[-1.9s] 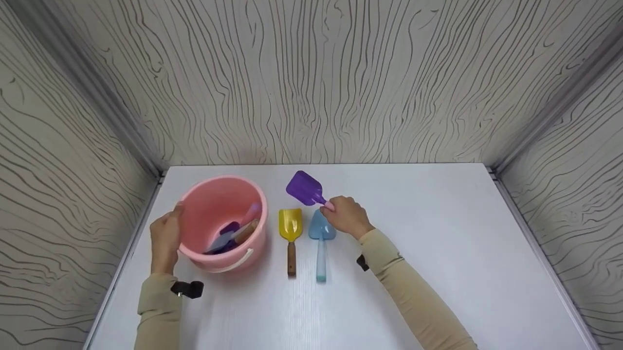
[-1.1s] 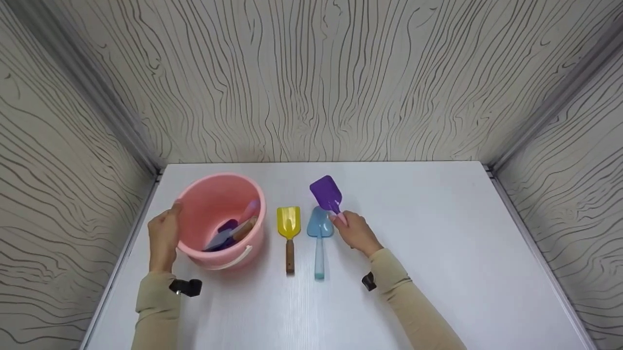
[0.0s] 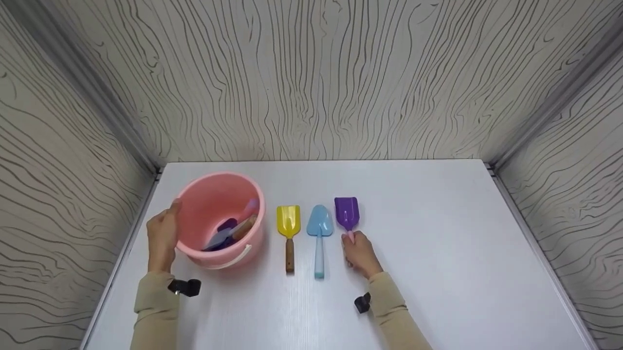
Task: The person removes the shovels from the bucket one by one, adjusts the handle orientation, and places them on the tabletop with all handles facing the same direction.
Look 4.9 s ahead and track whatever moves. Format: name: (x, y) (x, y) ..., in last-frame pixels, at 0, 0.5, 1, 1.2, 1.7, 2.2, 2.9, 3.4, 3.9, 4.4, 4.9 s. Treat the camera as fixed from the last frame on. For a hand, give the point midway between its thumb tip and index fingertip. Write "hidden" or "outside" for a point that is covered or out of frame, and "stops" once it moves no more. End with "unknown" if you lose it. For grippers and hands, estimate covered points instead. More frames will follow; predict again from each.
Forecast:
right hand: (352, 246) (352, 248) (352, 250) (352, 252) (352, 256) (355, 256) (342, 219) (306, 197) (276, 198) (249, 219) (244, 235)

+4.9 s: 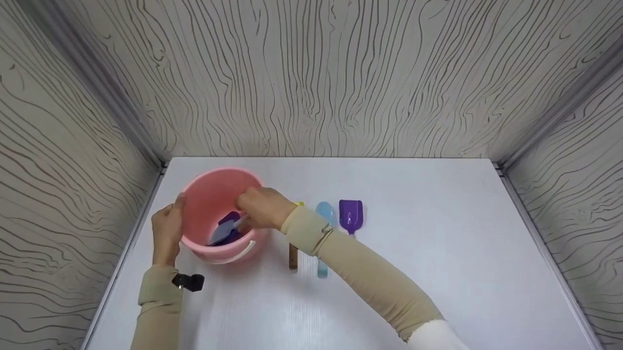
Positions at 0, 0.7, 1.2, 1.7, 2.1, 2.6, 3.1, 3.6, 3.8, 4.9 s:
dark blue shovel with wooden handle: (237, 232) (237, 232) (237, 232) (225, 238) (220, 239) (221, 238) (222, 237) (229, 228) (234, 215) (277, 185)

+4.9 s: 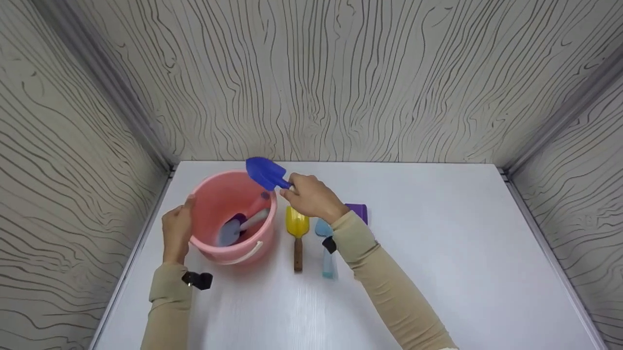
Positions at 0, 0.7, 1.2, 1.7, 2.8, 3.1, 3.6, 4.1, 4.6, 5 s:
dark blue shovel with wooden handle: (284, 185) (334, 197) (365, 204) (383, 215) (394, 231) (393, 232) stops
right hand: (291, 202) (337, 212) (369, 217) (388, 227) (397, 244) (399, 244) (397, 247) (398, 251) stops

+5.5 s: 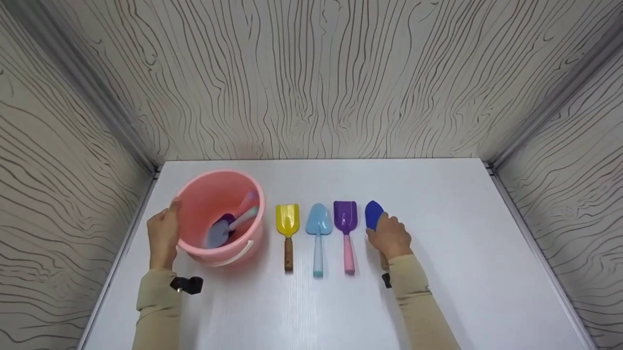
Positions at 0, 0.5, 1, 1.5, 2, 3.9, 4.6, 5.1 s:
right hand: (383, 232) (339, 198) (287, 194) (250, 208) (241, 222) (236, 240) (239, 235) (238, 226)

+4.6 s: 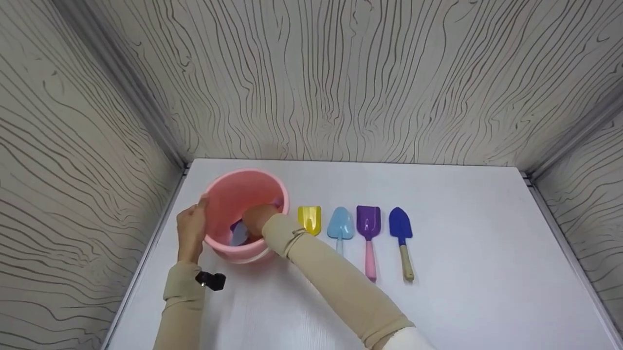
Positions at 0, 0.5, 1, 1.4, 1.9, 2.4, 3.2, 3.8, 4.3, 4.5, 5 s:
light blue rounded shovel: (249, 229) (249, 223) (251, 214) (252, 206) (266, 199) (305, 195) (342, 195) (363, 198) (395, 206) (406, 211) (426, 220)

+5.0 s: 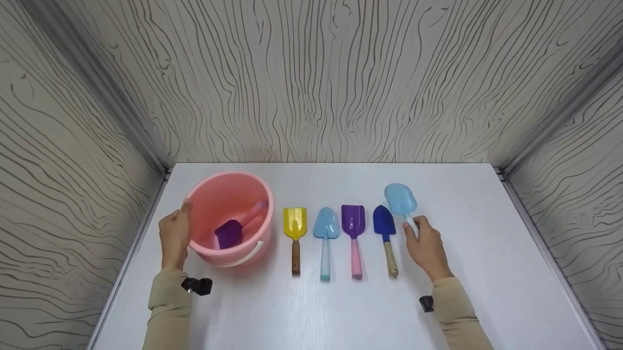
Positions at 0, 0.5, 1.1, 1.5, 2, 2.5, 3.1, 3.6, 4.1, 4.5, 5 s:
light blue rounded shovel: (408, 217) (421, 226) (425, 232) (422, 232) stops
right hand: (414, 231) (428, 239) (430, 245) (428, 246) (428, 248) (427, 250) (416, 219) (375, 190) (319, 185) (285, 189) (259, 206)

